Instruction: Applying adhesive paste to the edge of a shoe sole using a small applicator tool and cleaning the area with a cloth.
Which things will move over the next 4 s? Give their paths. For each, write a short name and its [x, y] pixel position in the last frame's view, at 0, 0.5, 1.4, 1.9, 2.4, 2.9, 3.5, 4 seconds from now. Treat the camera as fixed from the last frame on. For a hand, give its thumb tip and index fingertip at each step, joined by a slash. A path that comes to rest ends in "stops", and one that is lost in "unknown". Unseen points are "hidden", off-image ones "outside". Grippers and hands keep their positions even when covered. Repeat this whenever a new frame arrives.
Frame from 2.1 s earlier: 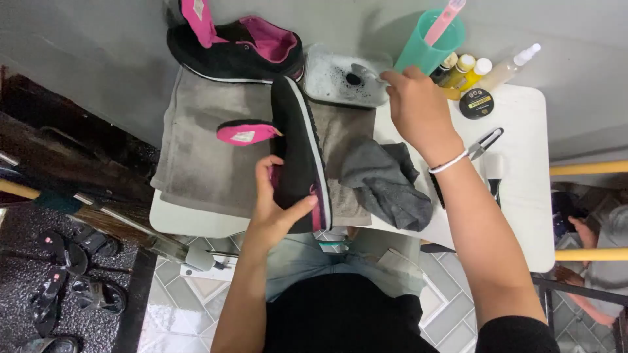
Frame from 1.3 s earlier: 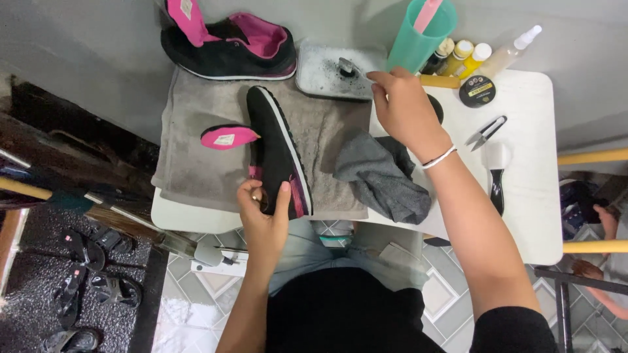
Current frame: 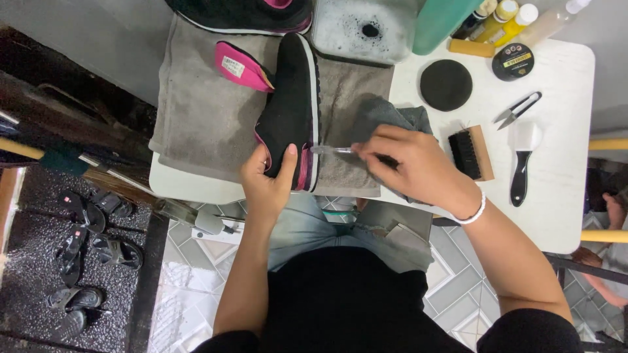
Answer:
small clear-handled brush: [347, 150] [346, 144] [348, 152] [344, 155] [345, 158] [342, 165] [344, 157] [344, 175]
right hand: [362, 154]/[359, 159] [362, 146]/[360, 155] [362, 155]/[359, 164] [360, 155]/[357, 166] [360, 158]/[358, 167] [359, 164]/[355, 175] [358, 160]/[355, 170] [358, 176]/[356, 187]

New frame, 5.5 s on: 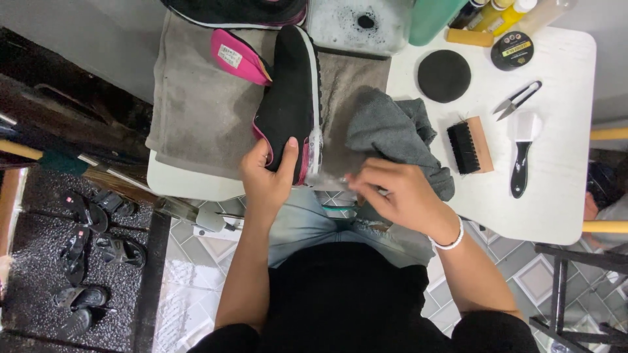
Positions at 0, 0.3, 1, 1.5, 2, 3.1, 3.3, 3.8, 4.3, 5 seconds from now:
small clear-handled brush: [344, 179] [345, 169] [347, 169] [348, 167] [347, 163] [345, 146] [346, 141] [346, 171] [350, 172] [345, 182]
left hand: [286, 143]/[288, 159] [287, 142]/[289, 158] [285, 142]/[289, 160] [286, 140]/[290, 162] [284, 141]/[286, 162] [285, 141]/[289, 161] [285, 142]/[288, 160] [283, 136]/[286, 157] [281, 128]/[278, 161] [280, 129]/[279, 161]
right hand: [354, 183]/[355, 194] [358, 173]/[362, 186] [355, 170]/[356, 181] [354, 170]/[356, 180] [353, 165]/[355, 175] [357, 151]/[357, 160] [361, 142]/[359, 153] [361, 174]/[360, 188] [366, 179]/[364, 190] [362, 191]/[361, 199]

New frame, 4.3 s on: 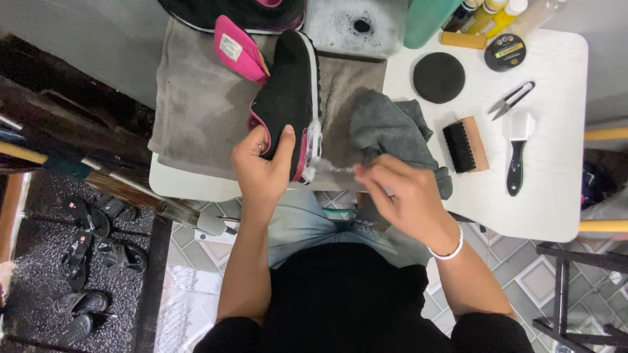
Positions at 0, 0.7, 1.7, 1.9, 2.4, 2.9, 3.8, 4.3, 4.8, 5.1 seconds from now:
small clear-handled brush: [347, 170] [342, 180] [340, 176] [340, 176] [341, 167] [341, 159] [339, 164] [343, 141] stops
right hand: [363, 176]/[361, 187] [359, 188]/[359, 196] [350, 179]/[352, 190] [349, 175]/[348, 188] [349, 169]/[349, 178] [351, 160]/[350, 168] [349, 167]/[347, 176] [355, 142]/[355, 152] [355, 144]/[353, 153] [349, 150]/[351, 160]

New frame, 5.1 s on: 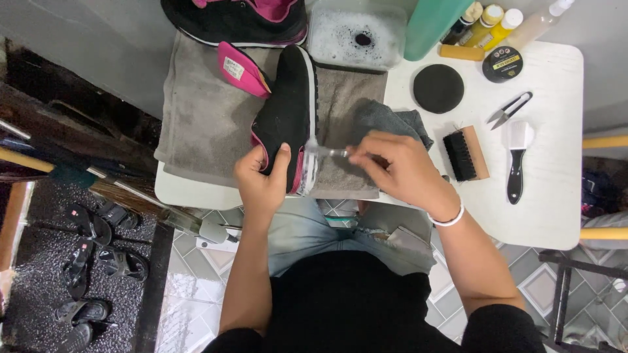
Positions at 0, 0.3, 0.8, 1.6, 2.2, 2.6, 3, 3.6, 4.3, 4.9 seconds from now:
small clear-handled brush: [343, 153] [339, 179] [333, 190] [333, 188] [331, 195] [334, 185] [336, 171] [339, 163] [337, 175] [335, 175]
right hand: [352, 160]/[353, 169] [347, 176]/[350, 189] [344, 190]/[346, 205] [349, 193]/[356, 203] [338, 194]/[344, 206] [340, 186]/[349, 200] [341, 180]/[346, 187] [349, 167]/[348, 175] [347, 178]/[344, 185] [348, 179]/[345, 187]

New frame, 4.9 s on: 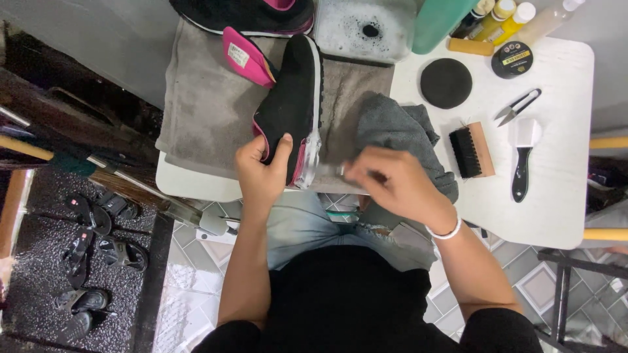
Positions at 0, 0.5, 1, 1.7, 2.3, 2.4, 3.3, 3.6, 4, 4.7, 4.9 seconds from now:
small clear-handled brush: [341, 170] [344, 177] [339, 185] [343, 170] [339, 178] [342, 164] [348, 155] [344, 164] [343, 166] [338, 163] [337, 160]
left hand: [279, 138]/[281, 159] [278, 129]/[281, 150] [280, 127]/[284, 144] [279, 130]/[281, 149] [281, 131]/[284, 150] [281, 131]/[284, 152] [280, 134]/[283, 154] stops
right hand: [353, 173]/[350, 182] [357, 183]/[357, 189] [348, 188]/[354, 199] [353, 172]/[352, 184] [348, 176]/[351, 191] [349, 165]/[355, 179] [354, 159]/[353, 167] [349, 166]/[351, 174] [350, 168]/[350, 176] [344, 168]/[344, 174] [344, 163]/[344, 170]

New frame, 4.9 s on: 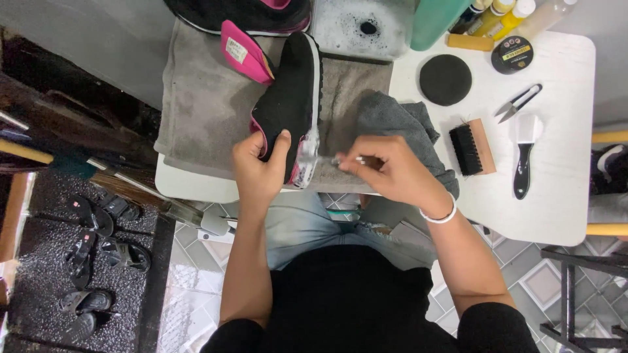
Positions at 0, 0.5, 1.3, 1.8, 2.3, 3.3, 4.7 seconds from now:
small clear-handled brush: [337, 160] [339, 166] [335, 184] [340, 169] [338, 176] [344, 148] [340, 159]
right hand: [343, 164]/[343, 171] [349, 170]/[348, 179] [346, 185]/[357, 202] [352, 170]/[358, 186] [349, 177]/[351, 191] [352, 154]/[354, 162] [343, 164]/[349, 173]

